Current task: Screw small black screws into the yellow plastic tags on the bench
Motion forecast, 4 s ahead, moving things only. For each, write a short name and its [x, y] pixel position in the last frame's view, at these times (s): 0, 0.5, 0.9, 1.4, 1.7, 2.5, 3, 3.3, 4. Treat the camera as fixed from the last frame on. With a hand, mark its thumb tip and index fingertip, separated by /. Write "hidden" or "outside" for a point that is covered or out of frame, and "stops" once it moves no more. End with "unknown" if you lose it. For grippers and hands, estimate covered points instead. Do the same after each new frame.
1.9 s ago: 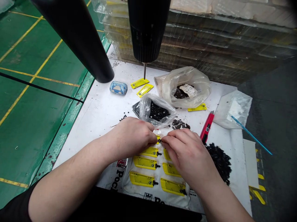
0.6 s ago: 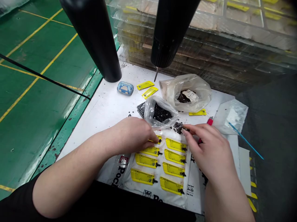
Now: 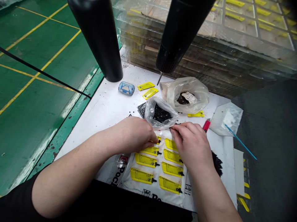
small dark metal clip: hidden [170, 140] [171, 139] [151, 156] [151, 156] [155, 155] [158, 154] [166, 158] [158, 167]
left hand: [152, 144]/[152, 145] [167, 142]/[169, 144] [166, 132]/[163, 136] [155, 132]/[150, 133] [155, 132]/[150, 134] [158, 133]/[153, 135] [155, 147]/[152, 147] [152, 155]/[150, 153] [160, 167]/[159, 174]
right hand: [173, 130]/[171, 128] [176, 146]/[172, 142] [176, 145]/[172, 141] [157, 156]/[152, 156] [158, 155]/[153, 157] [157, 155]/[153, 156] [164, 155]/[160, 154] [171, 163]/[168, 157] [167, 172]/[160, 168]

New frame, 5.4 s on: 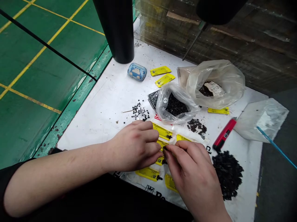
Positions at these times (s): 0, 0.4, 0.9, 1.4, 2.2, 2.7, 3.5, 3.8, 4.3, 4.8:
small dark metal clip: hidden hidden hidden hidden hidden hidden [184, 180] [177, 178] [166, 182] [158, 179]
left hand: [163, 154]/[155, 152] [163, 155]/[155, 152] [164, 156]/[161, 151] [164, 155]/[159, 150] [162, 156]/[157, 151] [163, 159]/[160, 154] [175, 176]/[175, 177] [191, 192]/[171, 186] [161, 190]/[161, 181] [157, 182]/[148, 172]
right hand: [168, 152]/[167, 146] [169, 153]/[167, 147] [173, 154]/[173, 147] [174, 152]/[172, 149] [191, 148]/[190, 141] [196, 133]/[195, 131] [195, 185]/[190, 182] [182, 182]/[178, 179] [170, 189]/[167, 189] [166, 181]/[164, 181]

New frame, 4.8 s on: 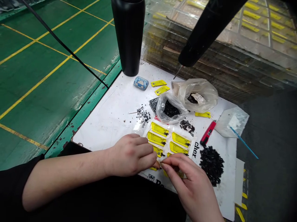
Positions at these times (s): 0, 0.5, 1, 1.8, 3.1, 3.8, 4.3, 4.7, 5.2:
small dark metal clip: [160, 163] [158, 155] [158, 153] [159, 153] [162, 154] [160, 154] hidden hidden hidden
left hand: [159, 164]/[151, 159] [158, 157]/[148, 154] [157, 155]/[148, 152] [158, 156]/[149, 152] [160, 165]/[155, 156] [159, 167]/[156, 157] [159, 166]/[159, 158] [161, 166]/[158, 157] [173, 194]/[173, 187]
right hand: [166, 164]/[164, 165] [162, 157]/[161, 154] [162, 157]/[161, 152] [162, 157]/[161, 154] [167, 157]/[165, 155] [170, 161]/[167, 153] [186, 130]/[184, 129] [182, 125]/[180, 127] [177, 175]/[175, 176]

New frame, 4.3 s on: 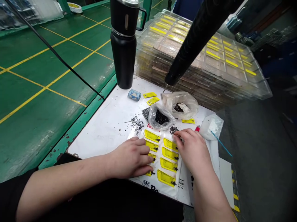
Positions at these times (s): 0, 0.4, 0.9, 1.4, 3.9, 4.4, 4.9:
small dark metal clip: hidden hidden [164, 176] [159, 204] hidden [150, 174] [149, 172]
left hand: [153, 170]/[152, 163] [154, 169]/[152, 162] [165, 190]/[165, 186] [160, 211]/[155, 201] [138, 165]/[131, 165] [145, 177]/[145, 176] [146, 175]/[146, 175]
right hand: [175, 135]/[174, 135] [172, 132]/[171, 133] [167, 174]/[166, 175] [164, 208]/[163, 210] unknown

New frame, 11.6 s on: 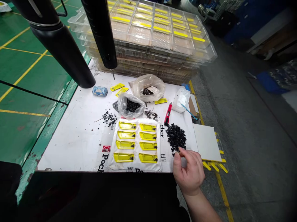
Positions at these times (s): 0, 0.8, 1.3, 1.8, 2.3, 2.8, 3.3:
right hand: [176, 154]/[179, 149] [178, 153]/[183, 149] [164, 114]/[163, 104] [156, 115]/[156, 105] [155, 113]/[154, 108] [154, 111]/[154, 104] unknown

